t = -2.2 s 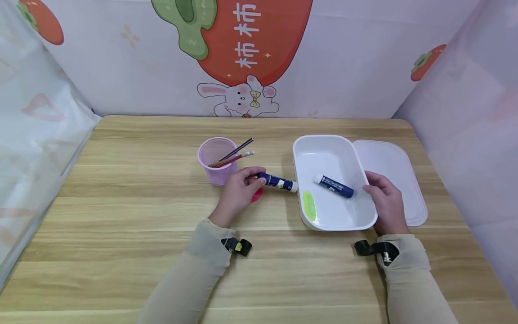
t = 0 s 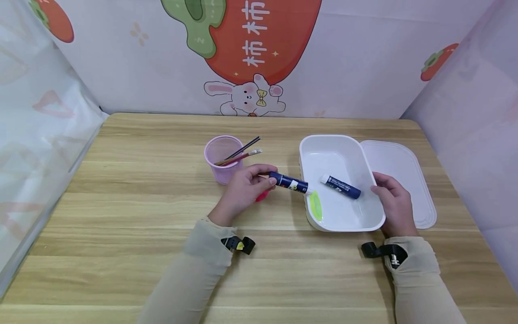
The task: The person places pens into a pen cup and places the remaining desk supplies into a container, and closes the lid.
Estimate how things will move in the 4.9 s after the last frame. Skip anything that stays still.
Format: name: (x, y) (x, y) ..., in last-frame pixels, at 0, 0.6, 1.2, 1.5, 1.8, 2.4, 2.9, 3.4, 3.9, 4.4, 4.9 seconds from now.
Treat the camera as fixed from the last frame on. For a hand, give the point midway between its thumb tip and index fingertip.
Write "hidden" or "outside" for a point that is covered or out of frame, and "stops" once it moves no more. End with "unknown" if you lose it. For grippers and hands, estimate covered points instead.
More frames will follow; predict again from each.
blue glue stick with white end: (291, 184) (304, 190) (316, 195) (322, 197) (326, 198) (324, 203) (336, 199) (338, 191) stops
left hand: (277, 176) (291, 184) (304, 188) (308, 190) (314, 192) (323, 196) (321, 196) (314, 190) (305, 182) (288, 176) (271, 177)

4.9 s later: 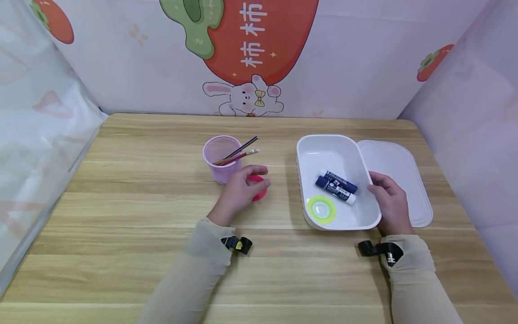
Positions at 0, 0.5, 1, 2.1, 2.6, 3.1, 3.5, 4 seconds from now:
pink tape roll: (257, 187) (257, 187) (254, 188) (256, 192) (256, 194) (257, 199) (258, 199) (263, 199)
left hand: (269, 177) (262, 177) (258, 179) (260, 180) (257, 185) (258, 188) stops

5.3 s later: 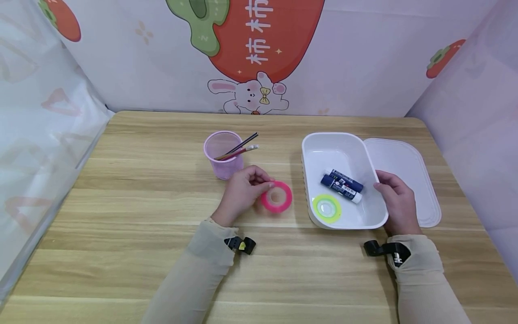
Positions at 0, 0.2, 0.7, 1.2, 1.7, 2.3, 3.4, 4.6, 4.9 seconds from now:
pink tape roll: (277, 197) (280, 196) (289, 198) (304, 197) (309, 197) (319, 201) (326, 205) stops
left hand: (272, 184) (274, 181) (285, 181) (298, 180) (303, 183) (310, 189) (320, 192) (312, 175) (310, 175)

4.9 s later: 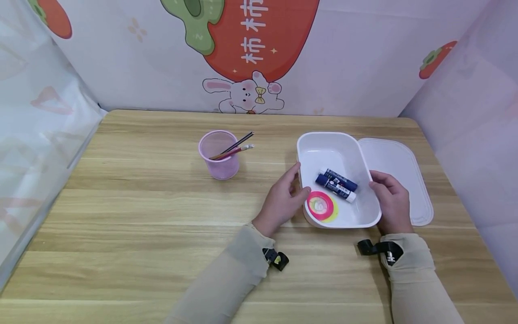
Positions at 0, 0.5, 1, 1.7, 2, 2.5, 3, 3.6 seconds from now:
right hand: (370, 176) (370, 176) (374, 176) (423, 180) (438, 188) (432, 194) (433, 201) (434, 205)

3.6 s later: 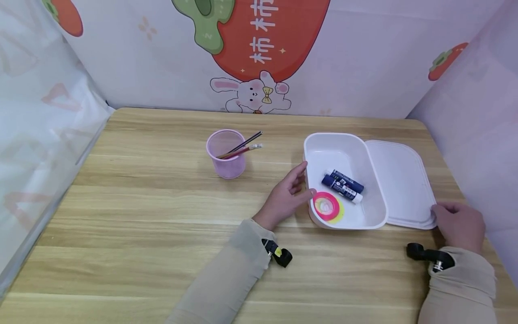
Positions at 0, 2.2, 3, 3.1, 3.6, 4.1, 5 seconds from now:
white plastic container lid: (401, 184) hidden (381, 167) (377, 167) (361, 164) (351, 170) (346, 178)

